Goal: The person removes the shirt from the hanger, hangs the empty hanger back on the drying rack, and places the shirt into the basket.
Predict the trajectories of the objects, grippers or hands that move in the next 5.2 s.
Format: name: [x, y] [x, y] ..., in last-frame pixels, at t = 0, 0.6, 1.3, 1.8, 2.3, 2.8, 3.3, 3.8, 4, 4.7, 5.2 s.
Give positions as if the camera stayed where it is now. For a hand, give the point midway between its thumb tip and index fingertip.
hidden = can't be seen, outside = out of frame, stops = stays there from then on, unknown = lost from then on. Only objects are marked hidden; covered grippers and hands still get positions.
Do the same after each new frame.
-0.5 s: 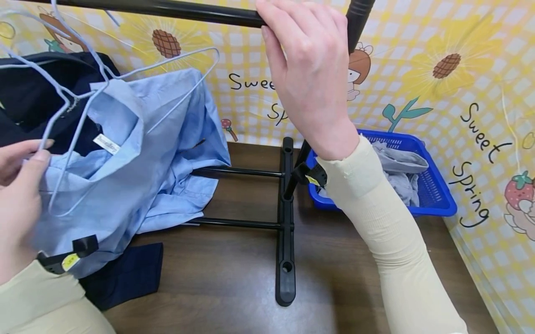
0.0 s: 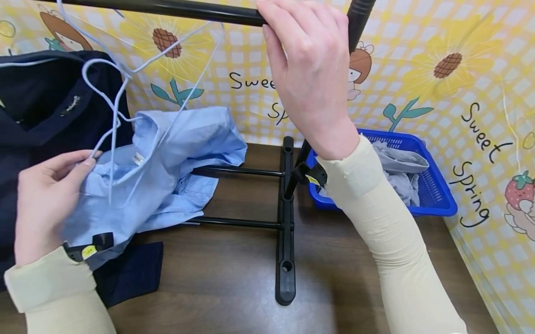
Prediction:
light blue shirt: [150, 176] [160, 190] [186, 195] [190, 195] [195, 196] [184, 207] [242, 206] [331, 205] [342, 207] [286, 237] [275, 241]
light blue wire hanger: [121, 125] [153, 146] [187, 153] [197, 153] [200, 159] [184, 166] [229, 150] [342, 134] [366, 135] [310, 185] [305, 190]
left hand: [87, 158] [121, 167] [157, 169] [163, 170] [159, 180] [135, 188] [177, 171] [268, 153] [286, 149] [252, 194] [251, 195]
right hand: [252, 10] [252, 10] [254, 11] [253, 68] [244, 154] [252, 175] [315, 166] [423, 169] [437, 176] [350, 203] [310, 200]

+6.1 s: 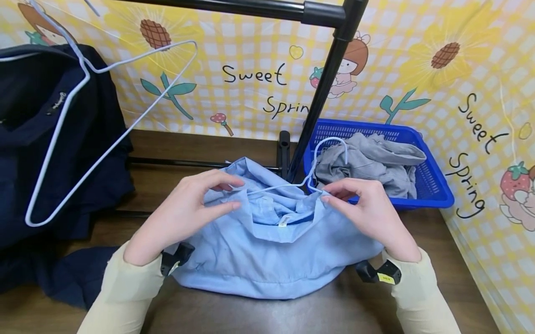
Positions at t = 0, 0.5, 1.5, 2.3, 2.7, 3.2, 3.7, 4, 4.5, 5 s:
light blue shirt: [272, 239] [271, 237] [272, 239] [284, 233] [284, 230] [285, 230] [285, 228] [286, 228] stops
light blue wire hanger: [306, 186] [302, 183] [293, 187] [326, 173] [339, 170] [343, 168] [356, 165] [357, 165] [359, 166] [357, 159]
left hand: [234, 195] [239, 195] [254, 194] [240, 190] [234, 193] [236, 195] [225, 190] [223, 190] [222, 190] [234, 203]
right hand: [314, 195] [314, 192] [291, 194] [322, 177] [334, 173] [337, 167] [350, 163] [352, 164] [353, 163] [354, 159]

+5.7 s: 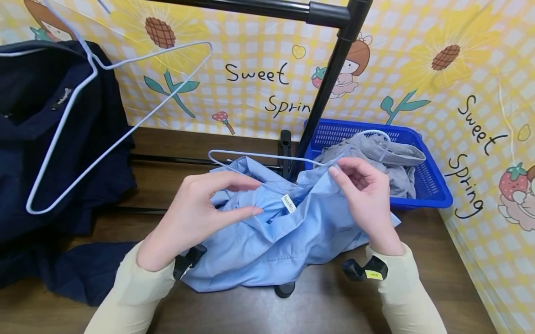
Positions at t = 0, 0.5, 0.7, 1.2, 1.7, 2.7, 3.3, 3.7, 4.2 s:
light blue shirt: [284, 227] [277, 232] [276, 234] [276, 237] [272, 237] [269, 236] stops
light blue wire hanger: [326, 166] [304, 169] [297, 172] [286, 180] [258, 177] [218, 180] [190, 175] [164, 166] [136, 163]
left hand: [250, 198] [266, 174] [267, 174] [269, 181] [242, 172] [208, 157] [181, 156] [144, 144] [105, 139]
right hand: [324, 167] [299, 172] [294, 174] [290, 181] [295, 184] [300, 187] [304, 188] [312, 182] [312, 159]

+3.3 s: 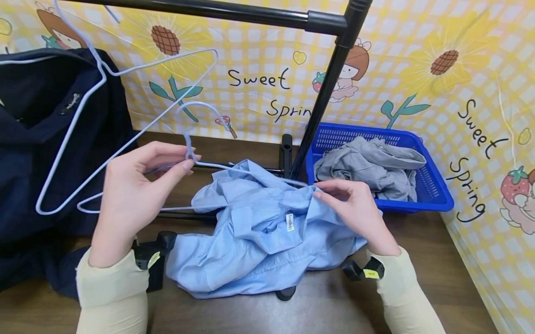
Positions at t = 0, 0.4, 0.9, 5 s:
light blue wire hanger: [192, 176] [167, 167] [141, 164] [7, 70]
left hand: [184, 157] [148, 146] [112, 141] outside
right hand: [305, 190] [312, 184] [312, 161] unknown

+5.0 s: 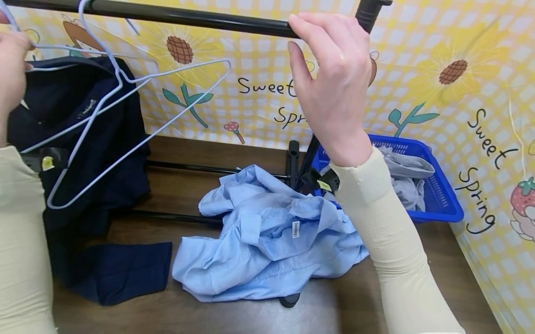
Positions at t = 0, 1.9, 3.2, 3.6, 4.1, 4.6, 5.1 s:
light blue shirt: [272, 241] [272, 241] [275, 234] [270, 234] [272, 228] [294, 209] [395, 166]
light blue wire hanger: [38, 79] [85, 120] stops
left hand: [19, 39] [199, 132] [256, 219] [253, 217] [258, 212] [285, 201] [368, 160]

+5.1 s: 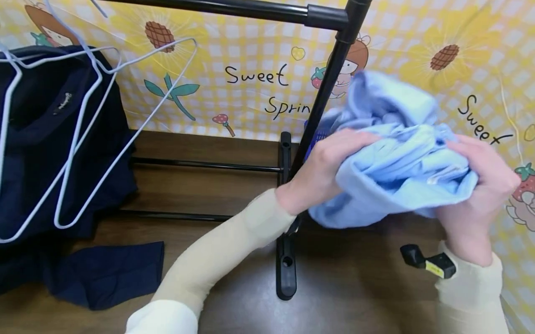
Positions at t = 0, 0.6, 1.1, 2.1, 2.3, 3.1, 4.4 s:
light blue shirt: [393, 158] [373, 160] [377, 159] [370, 160] stops
left hand: [365, 152] [352, 148] [358, 167] [353, 170] [354, 167] [341, 165] [219, 128]
right hand: [429, 144] [400, 150] [397, 147] [371, 170] [372, 170] [375, 160] [325, 94]

